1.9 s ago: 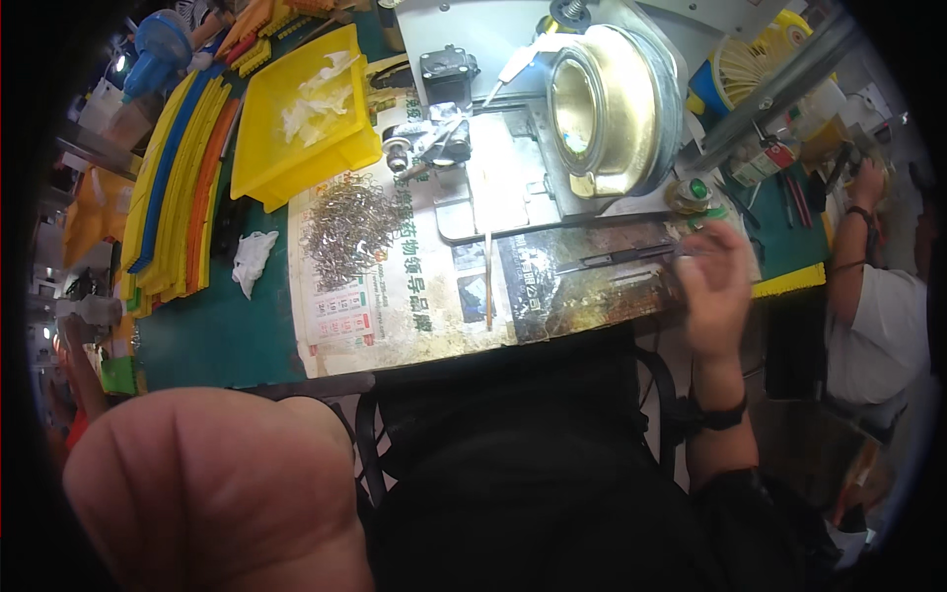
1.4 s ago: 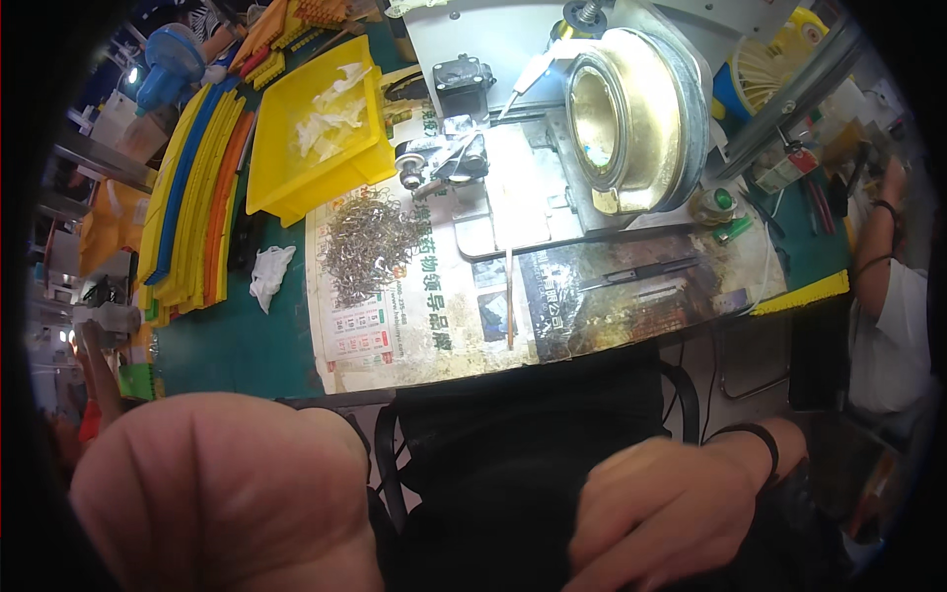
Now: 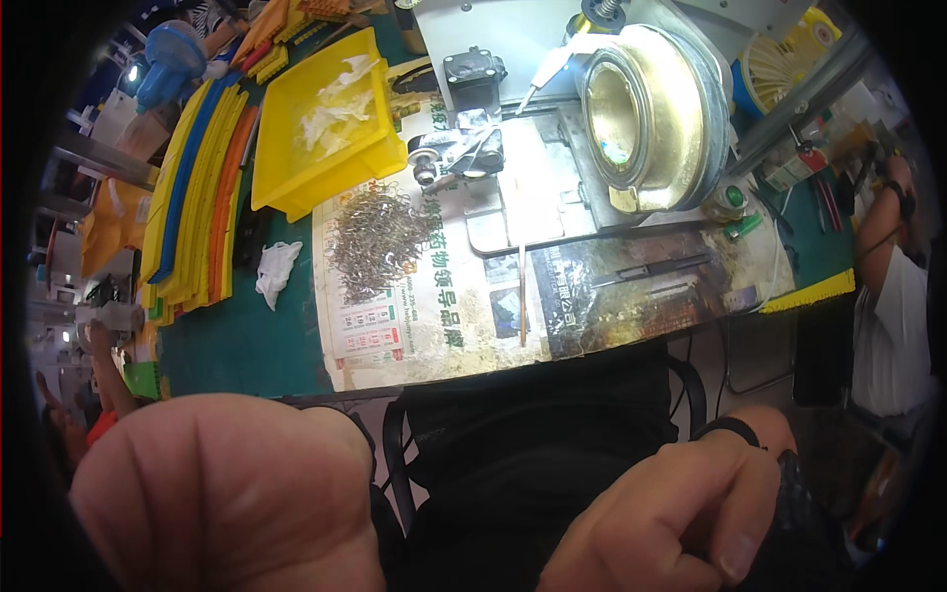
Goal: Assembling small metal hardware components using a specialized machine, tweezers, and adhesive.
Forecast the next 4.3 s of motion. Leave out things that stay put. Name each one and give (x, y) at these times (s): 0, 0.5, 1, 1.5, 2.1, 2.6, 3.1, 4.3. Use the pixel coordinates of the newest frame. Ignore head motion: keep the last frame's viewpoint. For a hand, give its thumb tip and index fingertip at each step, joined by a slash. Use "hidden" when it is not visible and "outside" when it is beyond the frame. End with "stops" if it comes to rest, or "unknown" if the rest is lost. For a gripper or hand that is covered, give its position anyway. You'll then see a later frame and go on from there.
crumpled white tissue: (277, 271) (277, 271) (277, 271) (277, 271) (277, 271) (277, 271) (277, 271) (473, 322)
right hand: (790, 553)/(709, 591) (766, 556)/(713, 562) (736, 575)/(690, 572) (679, 560)/(667, 557) (793, 526)/(691, 574) (738, 456)/(656, 508) (809, 444)/(684, 503) (482, 315)/(469, 278)

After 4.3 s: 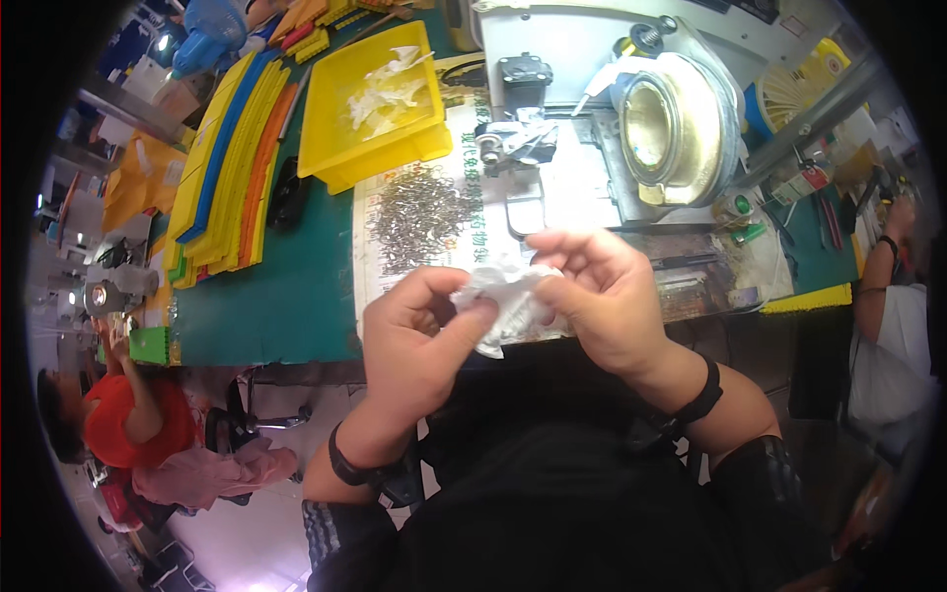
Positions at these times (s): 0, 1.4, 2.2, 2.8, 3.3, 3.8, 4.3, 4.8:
crumpled white tissue: (506, 300) hidden hidden (449, 490) hidden hidden hidden hidden
right hand: (529, 285)/(516, 254) (802, 372)/(827, 490) (835, 438)/outside (884, 493)/outside outside outside outside (493, 555)/(431, 551)

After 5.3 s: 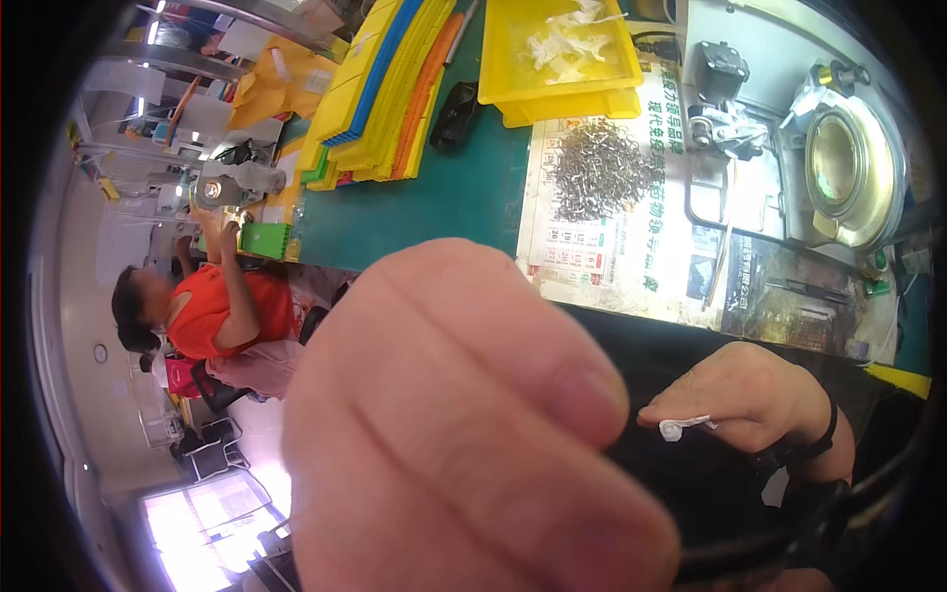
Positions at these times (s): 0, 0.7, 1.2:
crumpled white tissue: (682, 428) (730, 389) (737, 367)
left hand: (356, 571)/outside outside unknown
right hand: (702, 418)/(641, 416) (733, 394)/(689, 377) (739, 361)/(710, 349)

